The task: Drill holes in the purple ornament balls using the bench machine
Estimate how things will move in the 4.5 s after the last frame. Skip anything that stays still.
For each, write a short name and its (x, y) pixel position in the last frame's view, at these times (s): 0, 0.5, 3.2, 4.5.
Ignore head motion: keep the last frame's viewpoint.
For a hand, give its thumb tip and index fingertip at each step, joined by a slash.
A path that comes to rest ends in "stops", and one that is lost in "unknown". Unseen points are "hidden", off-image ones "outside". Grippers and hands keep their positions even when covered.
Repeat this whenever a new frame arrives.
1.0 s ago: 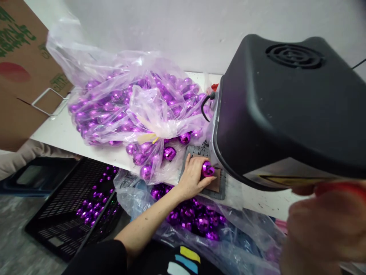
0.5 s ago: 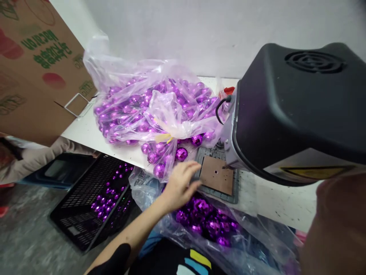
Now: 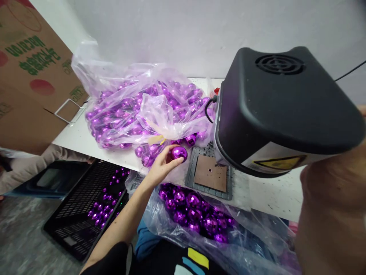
purple ornament ball: (179, 154) (202, 165) (213, 169) hidden
drill press lever with red knob: hidden (359, 122) hidden (361, 109)
left hand: (183, 158)/(182, 146) (204, 163)/(203, 163) (220, 178)/(216, 162) (203, 220)/(202, 204)
right hand: (336, 114)/(311, 113) (348, 104)/(310, 116) unknown

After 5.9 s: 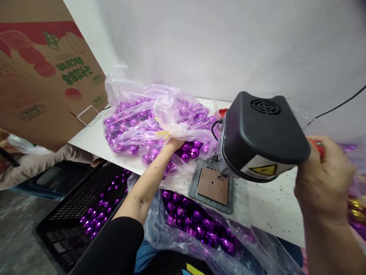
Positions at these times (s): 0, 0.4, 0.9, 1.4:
drill press lever with red knob: (316, 147) (319, 145) (336, 145) (336, 145)
left hand: (187, 136)/(191, 132) (188, 155)/(189, 147) (176, 210)/(178, 209) (180, 196)/(182, 185)
right hand: (294, 138)/(287, 142) (301, 146)/(291, 141) (278, 217)/(275, 219) (246, 221)/(244, 222)

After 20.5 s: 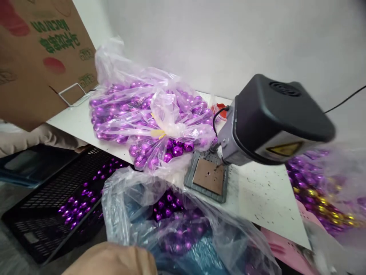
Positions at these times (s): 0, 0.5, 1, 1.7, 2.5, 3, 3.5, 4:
purple ornament ball: (178, 150) (178, 150) (178, 150) (181, 154) (185, 159) (205, 165) (211, 169) (212, 171)

